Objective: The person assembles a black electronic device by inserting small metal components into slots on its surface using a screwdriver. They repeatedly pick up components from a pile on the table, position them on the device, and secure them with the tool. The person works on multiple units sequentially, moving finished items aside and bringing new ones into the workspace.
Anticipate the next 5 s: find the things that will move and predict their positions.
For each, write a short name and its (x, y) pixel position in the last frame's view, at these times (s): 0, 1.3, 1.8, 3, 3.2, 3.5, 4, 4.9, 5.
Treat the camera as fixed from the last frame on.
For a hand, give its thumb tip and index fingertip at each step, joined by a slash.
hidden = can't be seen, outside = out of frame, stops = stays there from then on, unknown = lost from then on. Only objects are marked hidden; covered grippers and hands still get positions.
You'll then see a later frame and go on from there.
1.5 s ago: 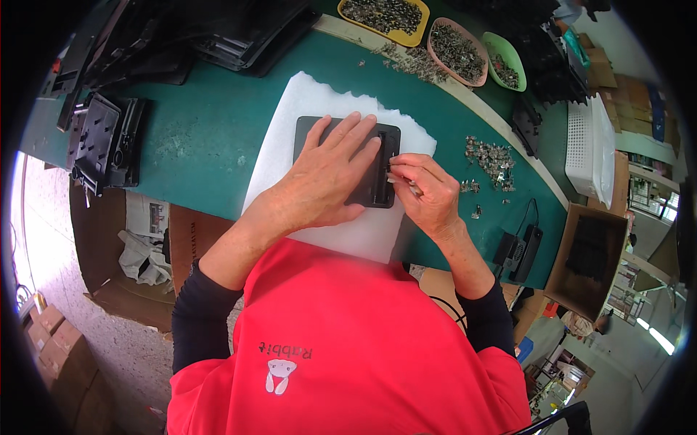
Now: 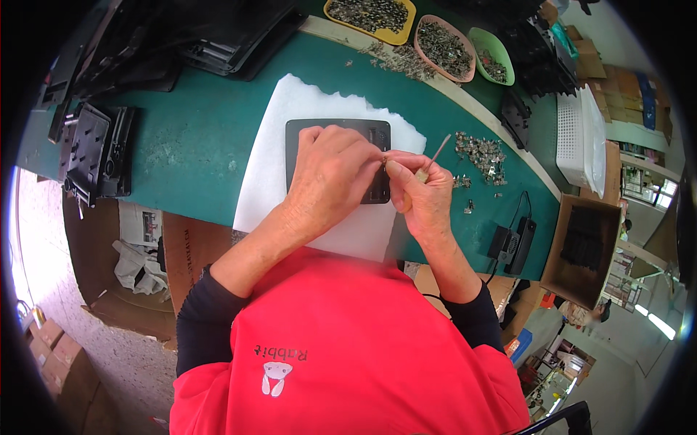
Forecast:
yellow-handled screwdriver: (427, 167) (398, 179) (389, 181) (389, 174) (389, 175) (385, 169) (388, 162) (394, 150) (388, 145)
black plastic device panel: (338, 161) (354, 160) (349, 161) (346, 160) (344, 159) (341, 160) (348, 162) stops
left hand: (369, 166)/(373, 159) (358, 165)/(368, 159) (362, 165)/(371, 158) (364, 170)/(378, 148) (365, 171)/(380, 149) (362, 174)/(377, 148) (360, 148)/(370, 142) (358, 34)/(362, 30) (356, 28)/(357, 25)
right hand: (389, 164)/(387, 161) (385, 179)/(385, 173) (402, 202)/(394, 184) (402, 199)/(399, 188) (397, 201)/(400, 201) (397, 192)/(397, 193) (388, 173)/(388, 173) (408, 169)/(409, 172) (395, 157)/(398, 161)

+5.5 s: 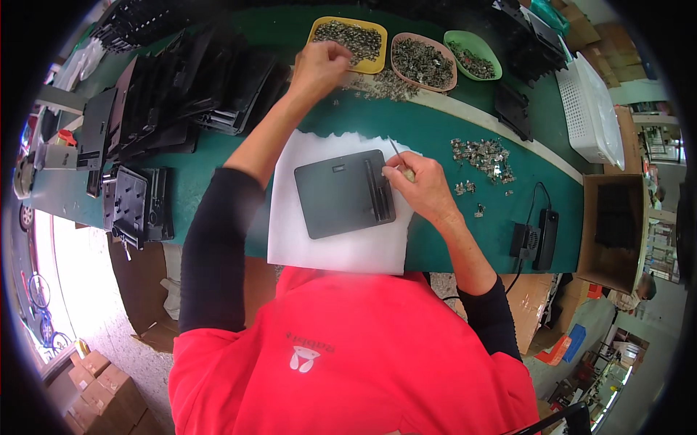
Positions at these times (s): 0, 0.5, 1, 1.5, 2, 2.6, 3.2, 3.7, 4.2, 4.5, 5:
yellow-handled screwdriver: (404, 165) (398, 155) (397, 158) (390, 192) (388, 176) (371, 174) (370, 169) (368, 165) (365, 162) (388, 156) (433, 146)
black plastic device panel: (345, 194) (345, 194) (345, 194) (344, 195) (350, 193) (348, 196) (349, 197) (349, 196) (349, 197) (352, 198) (343, 178)
small metal clip: (352, 63) (368, 151) (372, 154) hidden hidden hidden hidden hidden hidden hidden hidden
left hand: (344, 61)/(347, 56) (361, 150)/(363, 145) (369, 153)/(368, 155) (350, 154)/(346, 150) (346, 158)/(342, 153) (344, 168)/(351, 157) (344, 177)/(356, 158) (354, 171)/(349, 150) (356, 170)/(350, 152) (358, 165)/(349, 151) (365, 179)/(382, 169)
right hand: (386, 172)/(392, 166) (376, 158)/(373, 159) (379, 155)/(376, 158) (377, 196)/(385, 180) (383, 182)/(381, 175) (392, 199)/(383, 177) (380, 189)/(368, 167) (390, 186)/(375, 165) (388, 185)/(371, 162) (369, 185)/(369, 182) (434, 170)/(426, 160)

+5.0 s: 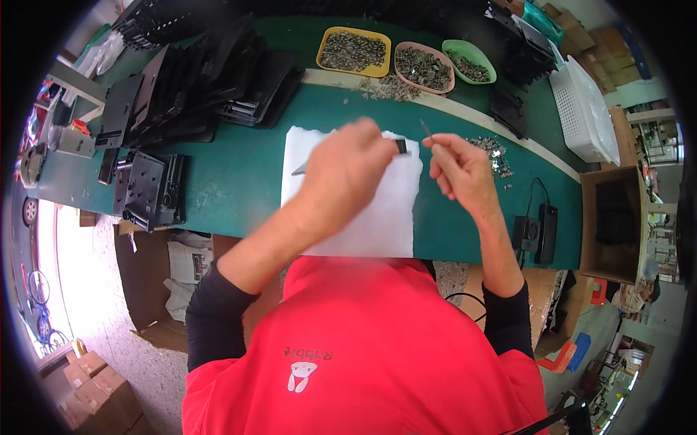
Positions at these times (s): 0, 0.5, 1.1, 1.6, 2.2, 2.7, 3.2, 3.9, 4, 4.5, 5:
yellow-handled screwdriver: (430, 135) (375, 194) (373, 200) (389, 181) (392, 173) (388, 165) (397, 122) (413, 123) (417, 137) (385, 155) (415, 156)
black plastic device panel: (351, 156) (338, 170) stops
left hand: (370, 162)/(385, 153) (361, 206)/(362, 185) (361, 205)/(360, 189) (371, 200)/(368, 177) (374, 201)/(370, 178) (374, 205)/(369, 177) (382, 201)/(373, 162) (381, 200)/(372, 165) (380, 199)/(366, 166) (375, 196)/(360, 168) (376, 204)/(364, 167)
right hand: (432, 155)/(424, 148) (380, 199)/(391, 203) (386, 209)/(385, 208) (382, 160)/(367, 155) (393, 172)/(387, 161) (385, 168)/(379, 154) (397, 109)/(390, 121) (414, 111)/(402, 123) (420, 123)/(412, 130) (375, 154)/(374, 148) (410, 145)/(403, 152)

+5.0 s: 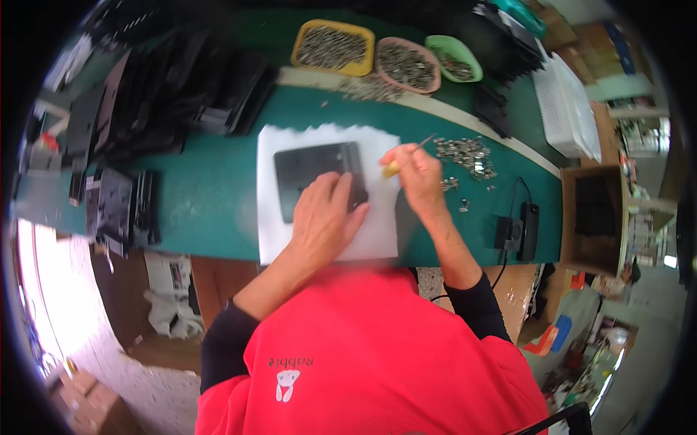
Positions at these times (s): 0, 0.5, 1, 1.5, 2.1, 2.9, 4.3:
yellow-handled screwdriver: (401, 161) (402, 144) (447, 174) (534, 150) (508, 145) (525, 127) (523, 146)
black plastic device panel: (319, 179) (322, 157) (393, 147) (510, 122) (473, 191) (501, 106) (490, 103)
left hand: (360, 212)/(347, 175) (350, 182)/(361, 154) (372, 100)/(376, 94) (402, 140)/(397, 134) (448, 165)/(440, 160) (295, 89)/(291, 66) (117, 216)/(96, 210)
right hand: (396, 150)/(388, 157) (391, 150)/(383, 156) (425, 168)/(426, 170) (529, 129)/(525, 129) (498, 148)/(485, 148) (520, 112)/(517, 112) (519, 144)/(518, 149)

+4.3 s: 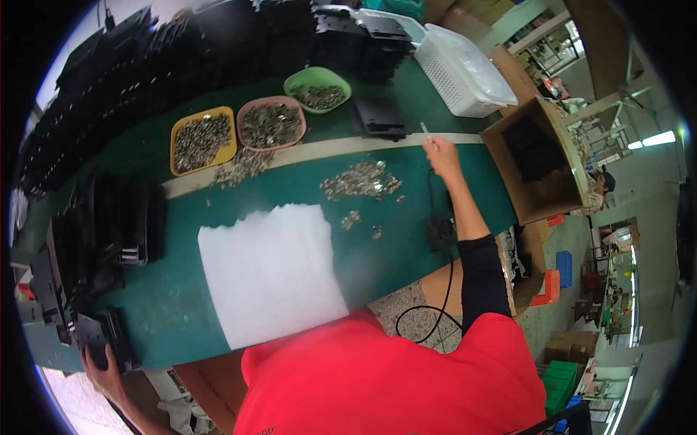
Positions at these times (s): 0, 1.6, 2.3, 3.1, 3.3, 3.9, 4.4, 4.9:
yellow-handled screwdriver: (429, 138) (404, 118) (411, 121) (360, 204) (350, 219) (357, 208) (304, 246) (297, 247)
black plastic device panel: (96, 338) (267, 275) (267, 275) (267, 275) (261, 276) stops
small metal clip: hidden hidden hidden hidden (344, 223) (333, 220) (277, 266) (266, 262)
left hand: (101, 346)/(83, 345) (368, 130)/(356, 136) (379, 132)/(368, 138) (260, 299)/(245, 277) (275, 312)/(258, 286) (276, 300)/(269, 282) (274, 273)/(272, 266) (266, 270)/(264, 264)
right hand: (423, 139)/(426, 143) (396, 119)/(399, 132) (399, 119)/(403, 128) (354, 212)/(354, 207) (351, 223)/(351, 217) (336, 221)/(338, 222) (281, 260)/(282, 261) (271, 261)/(271, 262)

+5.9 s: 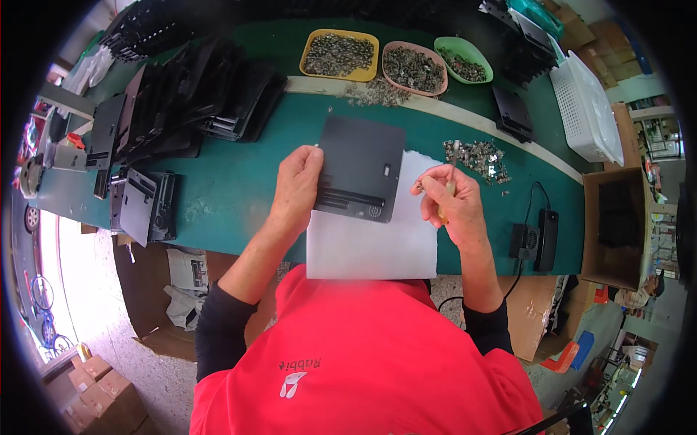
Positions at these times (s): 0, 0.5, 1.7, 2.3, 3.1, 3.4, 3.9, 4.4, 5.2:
yellow-handled screwdriver: (449, 189) (423, 189) (426, 180) (399, 167) (400, 162) (399, 167) (384, 189) (377, 189) (374, 182)
black plastic device panel: (358, 167) (353, 179) (360, 213) (362, 215) (361, 214) (369, 220) (366, 222) (367, 225) (376, 226)
small metal clip: (419, 186) (400, 196) (405, 187) (386, 174) (379, 176) hidden hidden hidden hidden
left hand: (319, 147)/(327, 160) (332, 196)/(308, 170) (338, 197)/(338, 188) (343, 202)/(336, 191) (343, 202)/(336, 189) (346, 205)/(332, 190) (360, 199)/(346, 183) (361, 199)/(355, 173) (362, 198)/(356, 174)
right hand: (425, 180)/(422, 184) (407, 199)/(406, 201) (409, 185)/(410, 191) (387, 171)/(392, 176) (380, 174)/(389, 177) (382, 175)/(386, 173) (401, 209)/(387, 186) (398, 223)/(387, 197) (396, 199)/(381, 183)

